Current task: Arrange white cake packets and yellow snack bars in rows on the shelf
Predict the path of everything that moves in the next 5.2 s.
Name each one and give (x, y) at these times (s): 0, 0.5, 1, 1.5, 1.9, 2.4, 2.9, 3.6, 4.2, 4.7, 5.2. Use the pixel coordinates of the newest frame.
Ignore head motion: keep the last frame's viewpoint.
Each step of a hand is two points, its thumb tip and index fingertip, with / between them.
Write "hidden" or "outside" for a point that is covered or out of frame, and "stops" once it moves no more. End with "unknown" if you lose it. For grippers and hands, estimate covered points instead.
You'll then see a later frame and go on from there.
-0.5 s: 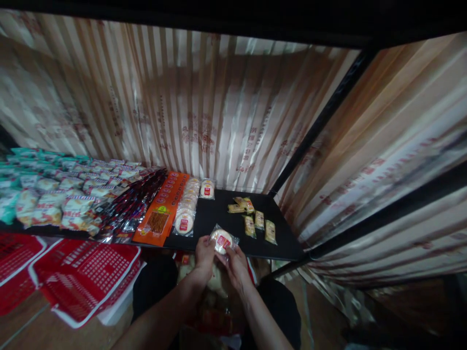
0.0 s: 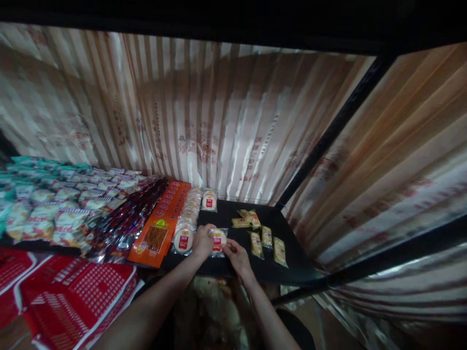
white round cake packet: (217, 241) (213, 219) (210, 208) stops
white round cake packet: hidden hidden hidden hidden hidden hidden hidden hidden (207, 295) (219, 303) (221, 273)
left hand: (210, 233)/(214, 227) (210, 223)/(210, 214) (210, 218)/(208, 210) (212, 214)/(207, 209) (212, 215)/(210, 208) (215, 218)/(216, 215) (222, 264)/(228, 254) (199, 306)/(198, 290) (202, 301)/(202, 285) (208, 303)/(212, 285) (212, 275)/(213, 267)
right hand: (222, 244)/(222, 240) (219, 221)/(217, 220) (216, 213)/(215, 213) (215, 211)/(215, 208) (214, 210)/(216, 208) (218, 217)/(219, 212) (227, 254)/(219, 245) (212, 302)/(203, 283) (212, 307)/(208, 290) (228, 307)/(220, 298) (232, 275)/(226, 273)

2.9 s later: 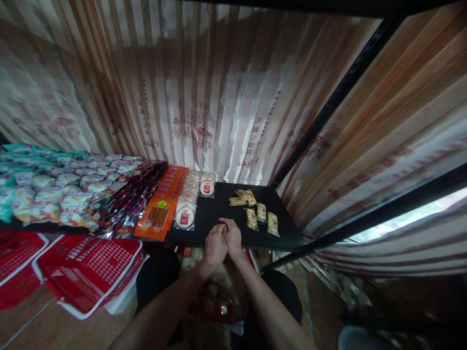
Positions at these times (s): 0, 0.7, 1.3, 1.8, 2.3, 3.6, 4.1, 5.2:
white round cake packet: hidden hidden (209, 262) (219, 266) (220, 242) (209, 196) stops
left hand: (221, 235)/(227, 227) (201, 270)/(200, 259) (204, 266)/(204, 254) (209, 266)/(212, 253) (212, 244)/(213, 238) (210, 211)/(208, 198) (209, 207)/(207, 196) (214, 220)/(215, 214)
right hand: (225, 227)/(218, 220) (213, 268)/(205, 253) (213, 270)/(209, 258) (227, 268)/(220, 262) (230, 243)/(225, 242) (216, 197)/(214, 196) (214, 195)/(214, 192) (218, 212)/(214, 209)

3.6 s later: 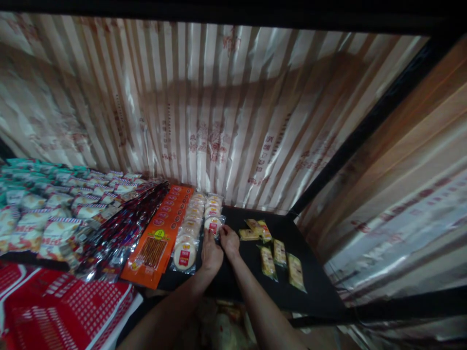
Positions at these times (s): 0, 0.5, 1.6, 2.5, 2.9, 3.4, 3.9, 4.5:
white round cake packet: hidden hidden hidden (220, 328) (219, 332) (218, 337) (218, 310) (222, 281)
left hand: (214, 248)/(212, 230) (214, 242)/(211, 227) (219, 263)/(221, 253) unknown
right hand: (222, 229)/(220, 226) (220, 226)/(219, 221) (223, 250)/(219, 244) (228, 333)/(227, 319) (231, 320)/(224, 315) (228, 323)/(222, 306) (232, 313)/(233, 299) (229, 288)/(232, 274)

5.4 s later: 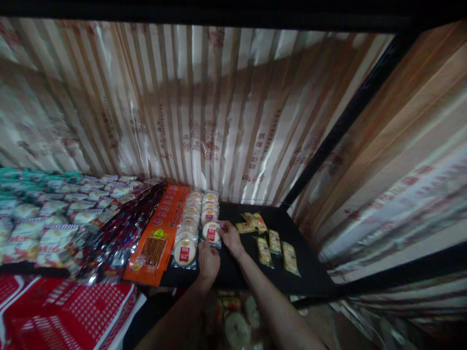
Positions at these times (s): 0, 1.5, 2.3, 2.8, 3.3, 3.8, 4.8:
white round cake packet: (212, 233) (208, 223) stops
white round cake packet: hidden hidden (231, 326) (231, 326) (224, 330) (225, 324) (225, 294)
left hand: (210, 249)/(210, 240) (226, 275)/(233, 270) unknown
right hand: (218, 229)/(218, 225) (236, 264)/(229, 256) (241, 334)/(238, 321) (238, 317)/(232, 313) (231, 316)/(227, 315) (232, 323)/(230, 292) (227, 291)/(227, 286)

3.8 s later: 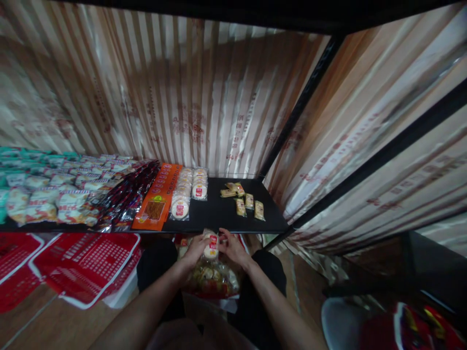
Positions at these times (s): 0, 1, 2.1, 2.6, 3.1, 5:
white round cake packet: (211, 245) (211, 226) (202, 197) stops
left hand: (211, 241)/(213, 241) (201, 221)/(201, 216) (203, 205)/(204, 197) (204, 207)/(202, 198) (210, 215)/(213, 207) (218, 241)/(215, 237)
right hand: (217, 246)/(216, 232) (213, 225)/(213, 225) (207, 200)/(206, 197) (206, 200)/(208, 195) (217, 207)/(215, 204) (220, 240)/(224, 243)

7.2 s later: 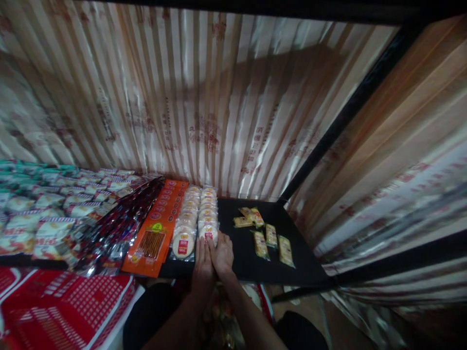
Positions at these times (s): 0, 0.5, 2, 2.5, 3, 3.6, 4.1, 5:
white round cake packet: hidden hidden hidden (227, 313) (221, 286) (210, 250) (207, 243) (207, 235)
left hand: (207, 257)/(209, 241) (203, 256)/(207, 239) (209, 301)/(208, 289) (213, 311)/(214, 297) (213, 289)/(213, 281) (207, 277)/(209, 254) (205, 276)/(209, 251) (206, 259)/(207, 242)

